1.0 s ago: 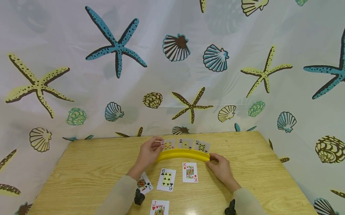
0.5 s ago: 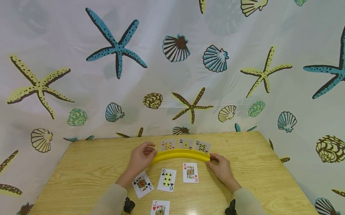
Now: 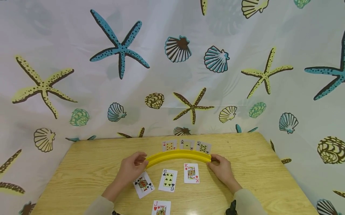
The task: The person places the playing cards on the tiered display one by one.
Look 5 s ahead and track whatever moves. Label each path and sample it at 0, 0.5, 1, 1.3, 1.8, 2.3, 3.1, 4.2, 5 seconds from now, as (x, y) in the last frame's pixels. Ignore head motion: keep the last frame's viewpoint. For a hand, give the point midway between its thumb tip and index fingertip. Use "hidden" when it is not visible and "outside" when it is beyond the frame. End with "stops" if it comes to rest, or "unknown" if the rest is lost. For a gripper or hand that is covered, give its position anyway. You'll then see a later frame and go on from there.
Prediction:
jack of spades playing card: (143, 184) (143, 184) (144, 184) (144, 185) (142, 185) (141, 185) (140, 185) (138, 160) (147, 149)
left hand: (142, 153) (134, 167) (135, 176) (134, 176) (133, 175) (133, 175) (129, 171) (127, 152) (136, 142)

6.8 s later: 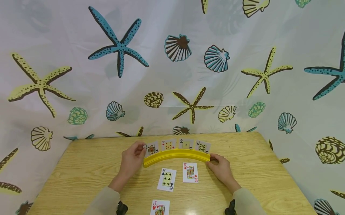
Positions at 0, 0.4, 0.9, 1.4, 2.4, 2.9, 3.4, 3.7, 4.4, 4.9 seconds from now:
six of spades playing card: (120, 214) (120, 214) (120, 214) (120, 214) (122, 214) (121, 213) (121, 214) (120, 214) (121, 207) (130, 194)
left hand: (140, 143) (140, 144) (133, 155) (122, 173) (116, 198) (115, 201) (115, 200) (114, 199) (116, 186) (123, 179)

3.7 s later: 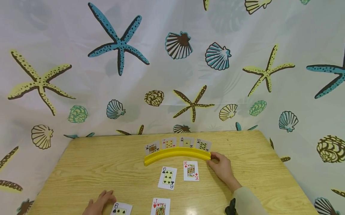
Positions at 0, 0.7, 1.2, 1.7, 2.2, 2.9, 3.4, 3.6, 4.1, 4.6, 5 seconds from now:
six of spades playing card: (121, 211) (122, 205) (131, 193) (144, 182) (157, 172) (170, 163) (178, 158) (182, 156) (189, 154) (196, 152) (199, 152)
left hand: (115, 197) (116, 184) (124, 177) (135, 169) (147, 161) (158, 154) (165, 150) (168, 149) (175, 146) (181, 144) (183, 144)

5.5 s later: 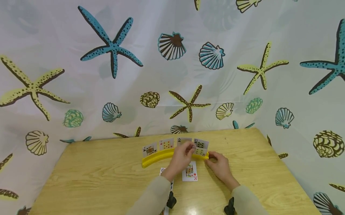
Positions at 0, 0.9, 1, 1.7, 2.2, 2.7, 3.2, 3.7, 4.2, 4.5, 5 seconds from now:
left hand: (184, 144) (185, 144) (185, 144) (185, 144) (182, 145) (179, 154) (177, 163) (176, 165) stops

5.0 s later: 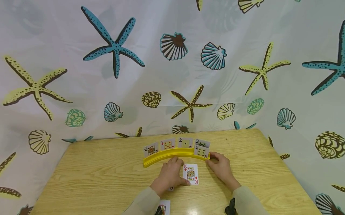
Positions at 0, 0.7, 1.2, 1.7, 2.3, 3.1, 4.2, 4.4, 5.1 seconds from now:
king of diamonds playing card: (190, 174) (190, 174) (190, 173) (191, 168) (187, 158) (187, 153) (185, 149) stops
left hand: (177, 167) (177, 167) (177, 163) (177, 155) (174, 150) (173, 146) stops

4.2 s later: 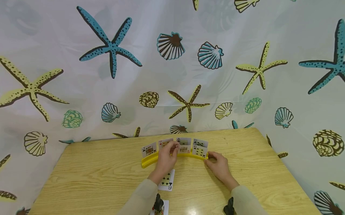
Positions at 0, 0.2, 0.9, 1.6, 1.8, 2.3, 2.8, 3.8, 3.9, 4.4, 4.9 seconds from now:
left hand: (170, 143) (170, 143) (171, 143) (169, 144) (168, 147) (163, 158) (159, 167) (157, 168) (157, 168) (157, 170) (154, 165)

